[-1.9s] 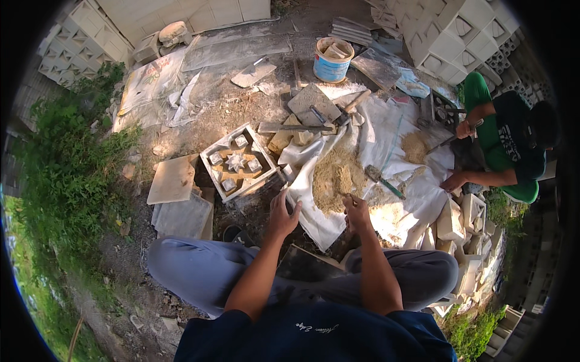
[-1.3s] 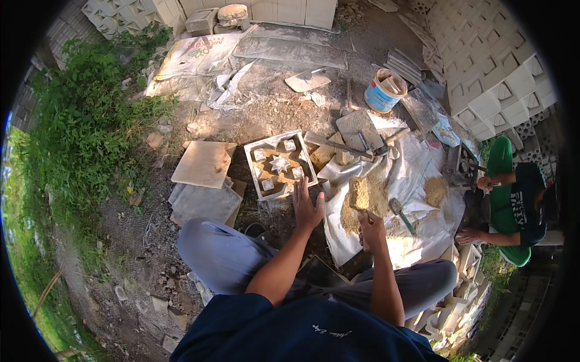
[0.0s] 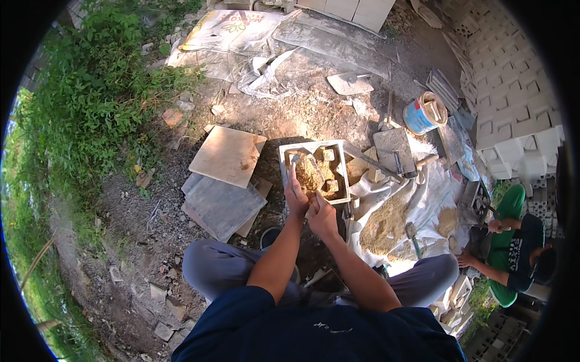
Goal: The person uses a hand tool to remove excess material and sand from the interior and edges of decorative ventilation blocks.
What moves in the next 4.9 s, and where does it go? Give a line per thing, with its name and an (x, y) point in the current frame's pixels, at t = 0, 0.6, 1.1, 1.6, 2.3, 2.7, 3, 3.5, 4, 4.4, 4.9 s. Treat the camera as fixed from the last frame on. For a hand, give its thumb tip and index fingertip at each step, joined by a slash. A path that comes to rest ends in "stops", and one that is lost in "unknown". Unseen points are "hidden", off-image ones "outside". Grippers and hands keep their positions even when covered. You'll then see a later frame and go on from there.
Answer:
metal trowel with wooden handle: (313, 176) (322, 187) (399, 233) (385, 231) (374, 232) (384, 222) (356, 196) (338, 190) (329, 178) (399, 232) (383, 248)
left hand: (296, 181)/(294, 164) (317, 196)/(306, 178) (380, 233)/(376, 208) (367, 209)/(362, 206) (360, 210)/(362, 201) (346, 210)/(342, 198) (321, 199)/(316, 184) (330, 182)/(332, 167) (296, 178)/(290, 167) (369, 228)/(370, 211) (369, 240)/(368, 227)
right hand: (313, 204)/(319, 191) (332, 220)/(333, 200) (385, 250)/(396, 242) (372, 242)/(377, 238) (371, 241)/(366, 242) (381, 243)/(377, 243) (356, 220)/(353, 214) (331, 219)/(343, 204) (328, 217)/(337, 197) (384, 252)/(395, 242) (368, 263)/(375, 258)

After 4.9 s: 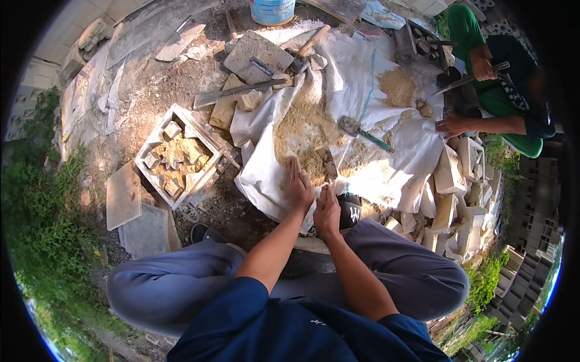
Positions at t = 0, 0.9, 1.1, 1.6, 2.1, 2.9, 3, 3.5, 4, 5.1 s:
metal trowel with wooden handle: (329, 168) (303, 169) (294, 153) (189, 149) (161, 153) (268, 100) (306, 112) (307, 128) (299, 169) (296, 143)
left hand: (302, 171)/(293, 157) (285, 159)/(291, 147) (278, 147)/(284, 132) (179, 146)/(181, 134) (135, 171)/(142, 149) (177, 153)/(179, 129) (219, 143)/(216, 124) (256, 143)/(252, 144) (272, 139)/(268, 143) (261, 156)/(261, 147)
right hand: (321, 196)/(327, 184) (304, 194)/(303, 188) (297, 186)/(296, 180) (204, 176)/(202, 173) (180, 183)/(174, 158) (276, 151)/(275, 125) (304, 151)/(308, 128) (311, 156)/(312, 139) (291, 181)/(298, 170) (305, 161)/(305, 153)

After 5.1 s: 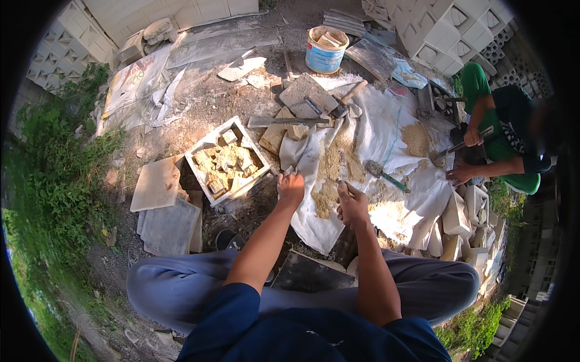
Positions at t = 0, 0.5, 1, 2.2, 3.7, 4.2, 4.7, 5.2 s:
metal trowel with wooden handle: (334, 171) (271, 141) (249, 124) (376, 165) (347, 177) (359, 174) (330, 188) (331, 180)
left hand: (297, 182)/(299, 174) (231, 170)/(230, 163) (214, 155)/(211, 146) (294, 198)/(269, 197) (299, 191)/(294, 184) (304, 193)/(299, 187) (315, 191)/(310, 184) (300, 199)/(287, 191)
right hand: (340, 186)/(339, 182) (285, 161)/(283, 157) (253, 156)/(257, 140) (391, 176)/(389, 170) (346, 200)/(349, 197) (349, 194)/(355, 187) (330, 197)/(330, 196) (337, 196)/(336, 198)

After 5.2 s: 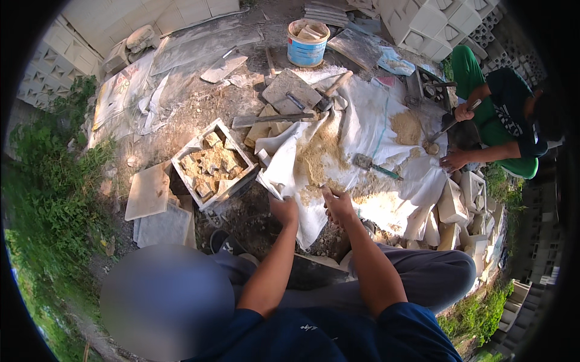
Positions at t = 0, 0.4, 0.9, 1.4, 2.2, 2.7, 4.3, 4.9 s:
metal trowel with wooden handle: (317, 175) (314, 162) (209, 143) (204, 145) (223, 128) (226, 127) (217, 157) (216, 146)
white woven sack: (305, 176) (273, 175) stops
left hand: (287, 196)/(274, 189) (273, 184)/(252, 180) (179, 162)/(184, 146) (168, 159)/(189, 140) (193, 142)/(209, 125) (176, 148)/(194, 127) (163, 178)/(179, 154) (171, 188)/(181, 170)
right hand: (324, 190)/(323, 192) (325, 180)/(325, 185) (225, 155)/(232, 157) (219, 160)/(219, 148) (238, 156)/(233, 139) (248, 165)/(237, 138) (263, 175)/(240, 159) (244, 171)/(232, 157)

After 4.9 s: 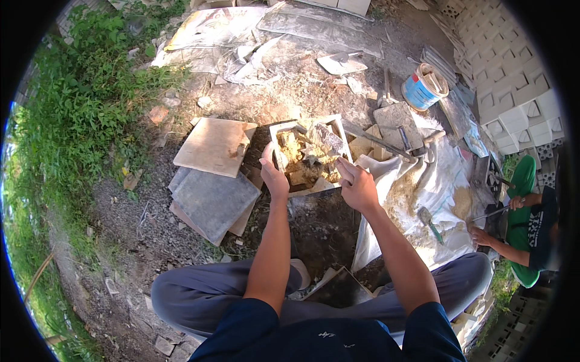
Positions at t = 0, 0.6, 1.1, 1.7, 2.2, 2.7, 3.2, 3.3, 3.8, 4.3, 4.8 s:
metal trowel with wooden handle: (330, 142) (300, 143) (348, 123) (309, 111) (348, 126) (329, 152) (342, 147) (323, 167) (339, 164) (385, 147) (402, 179)
left hand: (259, 158)/(271, 142) (264, 156)/(260, 142) (267, 156)/(261, 142) (271, 153)/(266, 142) (273, 153)/(263, 141) (276, 152)/(268, 140) (274, 152)/(266, 141) (270, 152)/(263, 141) (272, 151)/(263, 139) (276, 153)/(265, 139) (308, 165)/(299, 147)
right hand: (348, 181)/(341, 161) (341, 164)/(327, 148) (370, 157)/(360, 137) (320, 151)/(317, 129) (337, 158)/(345, 135) (355, 176)/(352, 162) (363, 185)/(358, 168) (355, 197)/(347, 180) (360, 197)/(355, 182) (389, 185)/(393, 174) (399, 208)/(405, 200)

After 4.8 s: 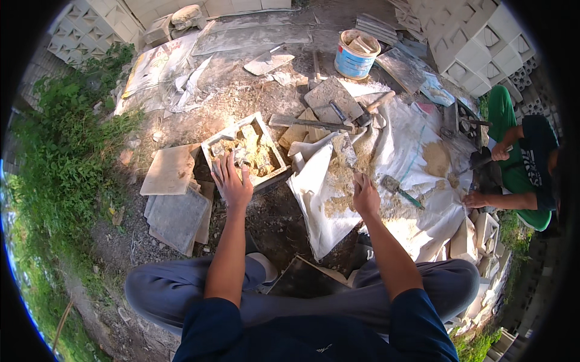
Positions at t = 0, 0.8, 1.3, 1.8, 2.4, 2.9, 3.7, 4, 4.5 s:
metal trowel with wooden handle: (346, 154) (345, 175) (345, 175) (345, 175) (345, 175) (345, 175) hidden hidden hidden
long metal tamper with flat head: (310, 123) (307, 125) (306, 128) (289, 122) (269, 142) (256, 137) (233, 122) (219, 107) (232, 91)
left hand: (243, 167)/(230, 154) (242, 169)/(226, 152) (249, 172)/(228, 157) (238, 167)/(221, 153) (234, 158)/(222, 153) (231, 165)/(221, 156) (240, 171)/(226, 163) (243, 180)/(228, 167) (243, 175)/(228, 156)
right hand: (356, 185)/(362, 174) (323, 133)/(322, 123) (319, 137)/(323, 129) (308, 137)/(320, 138) (299, 146)/(296, 135) (288, 137)/(281, 131) (222, 103)/(233, 118) (225, 73)/(234, 93) (250, 61)/(257, 83)

